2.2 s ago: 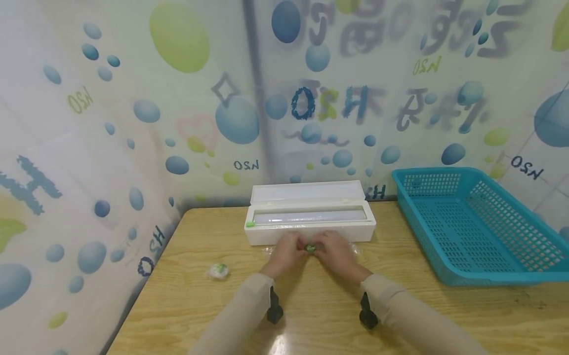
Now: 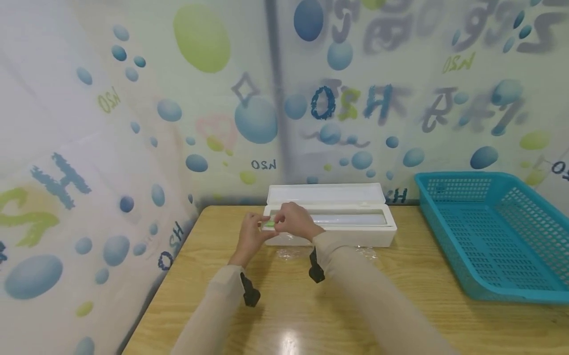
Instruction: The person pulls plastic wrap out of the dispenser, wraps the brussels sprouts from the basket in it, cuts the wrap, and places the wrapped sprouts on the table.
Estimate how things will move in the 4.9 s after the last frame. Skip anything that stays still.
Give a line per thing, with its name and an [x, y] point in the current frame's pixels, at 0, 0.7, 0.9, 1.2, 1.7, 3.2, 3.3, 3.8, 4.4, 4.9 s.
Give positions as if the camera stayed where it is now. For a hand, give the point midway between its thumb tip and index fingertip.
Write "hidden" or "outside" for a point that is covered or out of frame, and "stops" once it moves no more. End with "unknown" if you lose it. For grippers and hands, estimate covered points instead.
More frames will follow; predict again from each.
green slide cutter: [269, 224] [307, 224] [319, 225] [327, 225] [348, 225] [382, 224] stops
sheet of clear plastic wrap: [307, 253] [307, 253] [307, 253] [307, 253] [307, 253] [307, 253] [307, 253] [307, 253] [307, 253] [330, 257]
right hand: [271, 226] [309, 226] [321, 227] [329, 227] [347, 225] [383, 225] [383, 225] [384, 224] [379, 220] [360, 229]

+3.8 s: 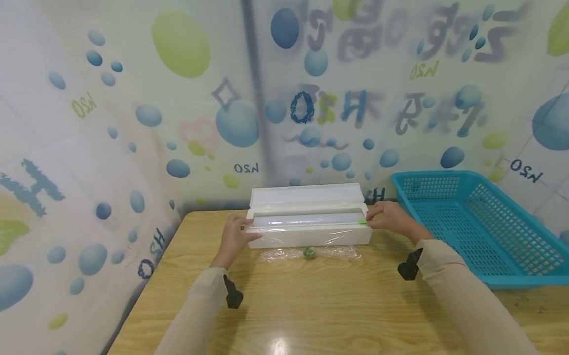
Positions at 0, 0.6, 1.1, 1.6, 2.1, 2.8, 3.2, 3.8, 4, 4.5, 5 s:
left hand: [252, 228] [253, 229] [257, 233] [256, 238] [256, 243] [257, 250] [256, 252] [255, 252] [256, 252] [259, 257] [261, 259]
right hand: [363, 222] [358, 218] [340, 228] [342, 229] [343, 233] [346, 229] [342, 233] [343, 231] [345, 236] [345, 247] [343, 257]

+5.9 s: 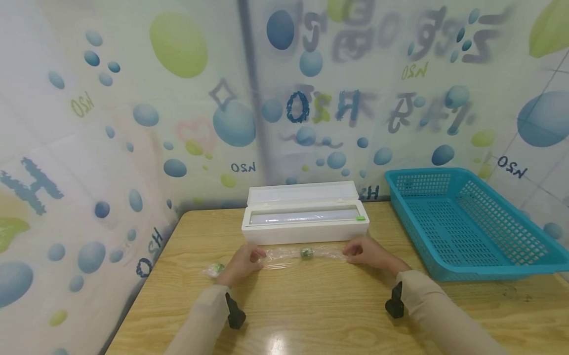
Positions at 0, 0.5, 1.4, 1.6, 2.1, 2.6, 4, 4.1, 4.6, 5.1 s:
brussels sprout: [306, 253] [307, 253] [306, 252] [306, 250] [311, 255] [319, 273] stops
sheet of clear plastic wrap: [305, 255] [306, 255] [306, 255] [306, 254] [325, 270] [322, 297] [324, 300] [325, 300] [314, 282] [318, 281]
left hand: [259, 262] [258, 262] [294, 256] [294, 254] [303, 256] [313, 270] [310, 276] stops
right hand: [341, 256] [343, 255] [309, 248] [305, 248] [311, 257] [320, 277] [327, 291] [325, 290] [310, 286] [317, 290]

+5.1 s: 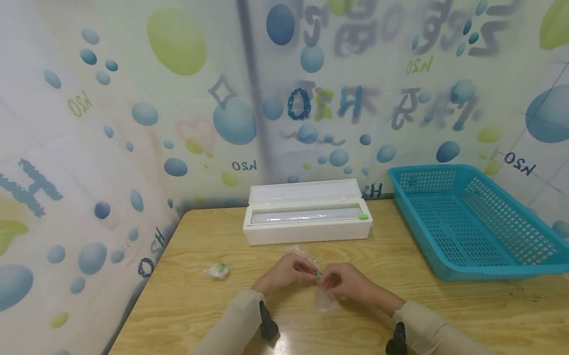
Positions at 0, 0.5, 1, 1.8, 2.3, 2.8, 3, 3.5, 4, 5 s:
sheet of clear plastic wrap: [320, 281] [318, 276] [319, 269] [317, 265] [319, 264] stops
right hand: [319, 290] [317, 285] [315, 270] [313, 275] [314, 275] [316, 269] [316, 269] [318, 268] [319, 278] [319, 270]

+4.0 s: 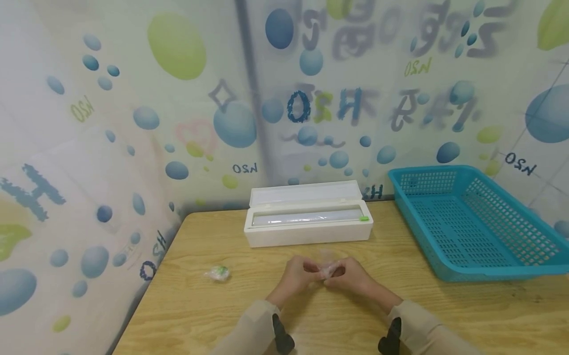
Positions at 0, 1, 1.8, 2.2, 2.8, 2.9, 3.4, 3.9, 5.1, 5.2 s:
right hand: [320, 280] [320, 272] [321, 276] [319, 271] [317, 274] [317, 274] [317, 275] [318, 269] stops

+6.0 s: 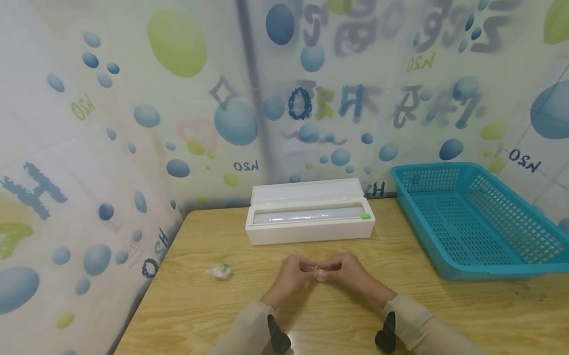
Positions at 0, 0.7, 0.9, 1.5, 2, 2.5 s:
brussels sprout: [320, 273] [322, 276] [321, 275] [315, 273] [263, 268] [256, 271]
sheet of clear plastic wrap: [320, 274] [322, 277] [321, 276] [314, 274] [263, 269] [256, 272]
left hand: [313, 271] [315, 274] [315, 275] [305, 274] [256, 269] [249, 272]
right hand: [314, 271] [317, 273] [319, 273] [311, 269] [262, 265] [254, 268]

